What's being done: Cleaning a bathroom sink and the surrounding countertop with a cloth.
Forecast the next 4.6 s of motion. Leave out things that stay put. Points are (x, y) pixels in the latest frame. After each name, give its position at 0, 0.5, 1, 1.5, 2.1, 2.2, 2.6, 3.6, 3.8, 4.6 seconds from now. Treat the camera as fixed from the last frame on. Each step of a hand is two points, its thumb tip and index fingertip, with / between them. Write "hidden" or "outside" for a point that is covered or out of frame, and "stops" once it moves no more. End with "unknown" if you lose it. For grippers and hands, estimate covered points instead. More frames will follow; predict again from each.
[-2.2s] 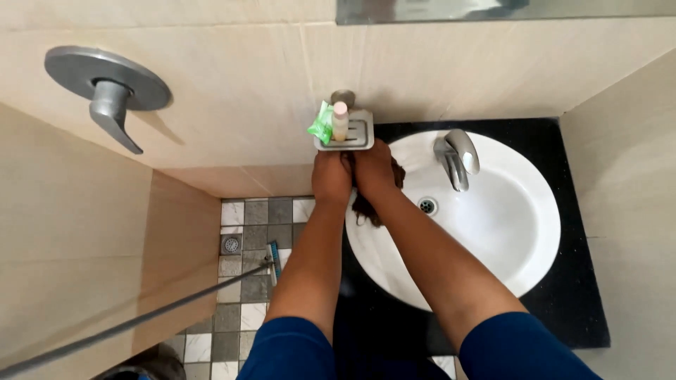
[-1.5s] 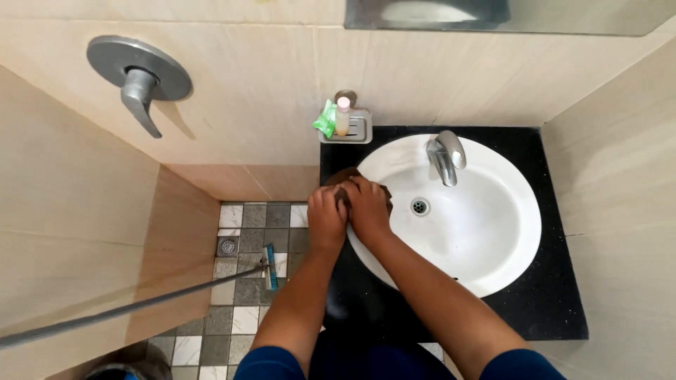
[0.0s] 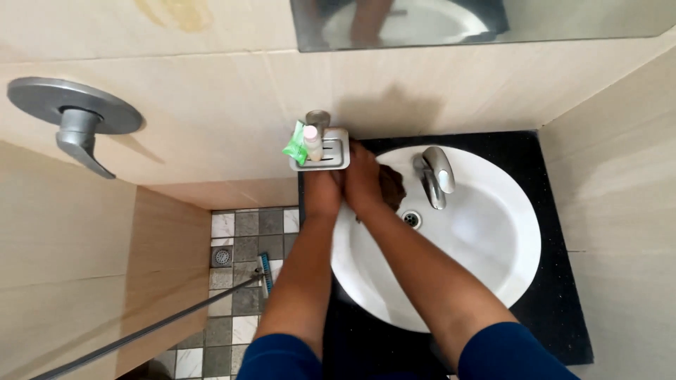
brown cleaning cloth: (387, 185) (371, 195) (382, 166) (372, 191) (380, 204) (384, 213) (401, 266) (437, 209) (395, 198) (435, 285)
left hand: (334, 169)/(329, 157) (330, 179)/(323, 166) (378, 164)/(377, 155) (369, 211)/(368, 204) (381, 225)/(381, 211) (379, 229)/(377, 223) (397, 265)/(388, 258) (429, 270)/(428, 246) (405, 254)/(404, 229) (428, 296)/(411, 266)
right hand: (341, 166)/(342, 154) (335, 181)/(333, 160) (382, 170)/(386, 150) (376, 207)/(382, 200) (380, 212)/(375, 209) (367, 227)/(369, 218) (390, 275)/(385, 257) (439, 212)/(456, 194) (393, 208)/(410, 196) (420, 293)/(414, 274)

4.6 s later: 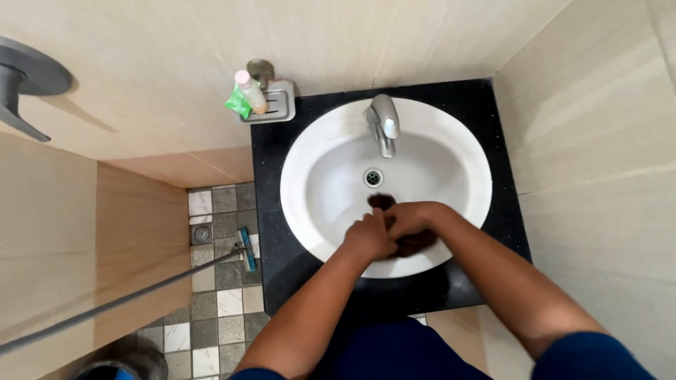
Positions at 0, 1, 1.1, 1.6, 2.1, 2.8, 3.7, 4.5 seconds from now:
brown cleaning cloth: (401, 236) (384, 227) (379, 223) (347, 208) (427, 134) (448, 164) (346, 231) (341, 150)
left hand: (394, 246)/(378, 220) (368, 237)/(365, 219) (357, 231)/(356, 214) (336, 181)/(343, 163) (333, 213)/(343, 198) (335, 213)/(341, 201) (357, 189)/(352, 177) (330, 156)/(343, 127)
right hand: (385, 244)/(383, 228) (368, 239)/(364, 218) (357, 238)/(355, 214) (333, 177)/(339, 170) (424, 147)/(434, 125) (458, 170)/(461, 145) (339, 201)/(345, 191) (332, 154)/(344, 130)

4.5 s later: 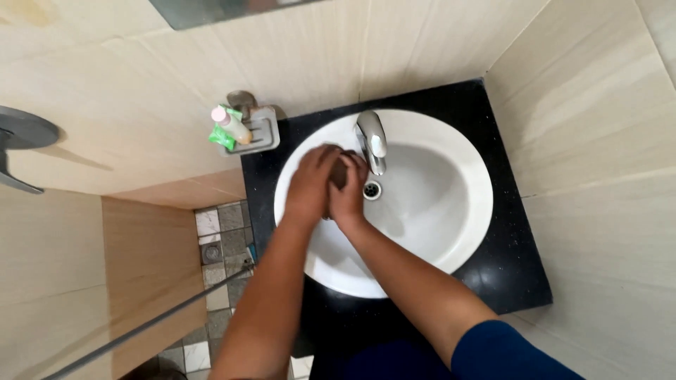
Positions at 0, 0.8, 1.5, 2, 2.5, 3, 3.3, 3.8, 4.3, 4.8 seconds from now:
brown cleaning cloth: (338, 174) (429, 239) (398, 141) (396, 150) (375, 137) (400, 163) (381, 153) (384, 139) (386, 172) (388, 138)
left hand: (327, 181)/(338, 151) (439, 251)/(424, 228) (399, 226)/(402, 210) (369, 171)/(367, 152) (363, 181)/(356, 162) (379, 180)/(380, 152) (371, 174)/(369, 151) (364, 176)/(365, 146) (370, 182)/(373, 154) (373, 149)/(374, 143)
right hand: (329, 177)/(340, 153) (423, 257)/(420, 232) (392, 124)/(390, 101) (406, 157)/(395, 127) (362, 128)/(360, 97) (401, 170)/(411, 141) (379, 155)/(382, 125) (372, 116)/(375, 92) (380, 181)/(397, 159) (382, 119)/(382, 93)

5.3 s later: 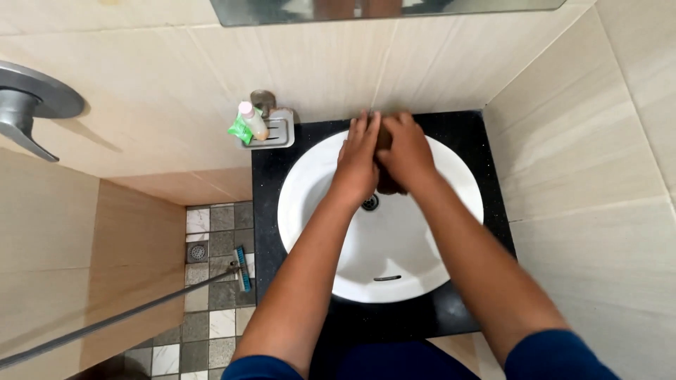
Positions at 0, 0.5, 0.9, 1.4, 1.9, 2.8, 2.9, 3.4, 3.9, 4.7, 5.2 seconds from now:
brown cleaning cloth: (383, 158) (378, 162) (382, 155) (372, 164) (386, 157) (386, 166) (386, 167) (386, 156) (389, 166) (386, 200) (400, 209)
left hand: (371, 163)/(376, 114) (367, 165)/(377, 128) (358, 151)/(357, 101) (355, 173)/(365, 135) (368, 128)/(364, 100) (373, 168)/(381, 142) (374, 168)/(383, 141) (378, 124)/(376, 100) (385, 125)/(385, 107) (378, 135)/(388, 122) (366, 144)/(373, 122)
right hand: (381, 150)/(380, 124) (372, 166)/(376, 143) (365, 129)/(363, 108) (367, 168)/(370, 144) (372, 118)/(376, 103) (379, 167)/(387, 146) (381, 167)/(388, 146) (383, 116)/(383, 103) (399, 148)/(382, 149) (397, 169)/(373, 175) (413, 184)/(398, 185)

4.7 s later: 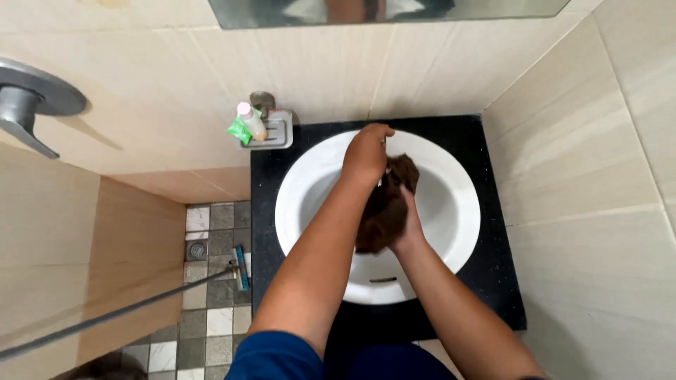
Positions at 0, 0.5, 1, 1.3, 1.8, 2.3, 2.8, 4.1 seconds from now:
brown cleaning cloth: (387, 207) (401, 216) (361, 160) (385, 150) (400, 149) (414, 162) (423, 167) (420, 145)
left hand: (380, 143)/(390, 130) (368, 151)/(375, 129) (340, 167)/(337, 156) (375, 147)/(366, 134) (390, 155)/(387, 140) (388, 149)/(386, 140) (390, 153)/(388, 133) (413, 123)/(410, 122)
right hand: (399, 176)/(374, 181) (414, 192)/(399, 192) (364, 162)/(367, 134) (377, 125)/(384, 112) (404, 141)/(410, 119) (423, 149)/(427, 130) (433, 140)/(432, 132) (424, 124)/(425, 110)

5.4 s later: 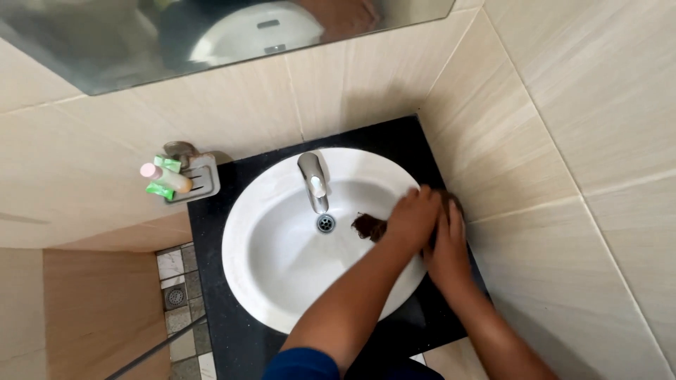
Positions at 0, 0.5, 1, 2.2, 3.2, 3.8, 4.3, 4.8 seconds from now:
brown cleaning cloth: (431, 220) (370, 163) (304, 160) (285, 170) (255, 176) (222, 215) (267, 261) (313, 253)
left hand: (431, 209)/(432, 205) (353, 146)/(349, 139) (293, 164)/(275, 143) (264, 195)/(246, 184) (258, 204)/(237, 185) (212, 236)/(198, 227) (294, 306)/(279, 294) (319, 286)/(317, 276)
right hand: (423, 234)/(441, 200) (366, 123)/(372, 111) (316, 141)/(298, 118) (273, 186)/(269, 167) (271, 191)/(265, 156) (229, 240)/(218, 206) (289, 316)/(294, 292) (319, 287)/(319, 253)

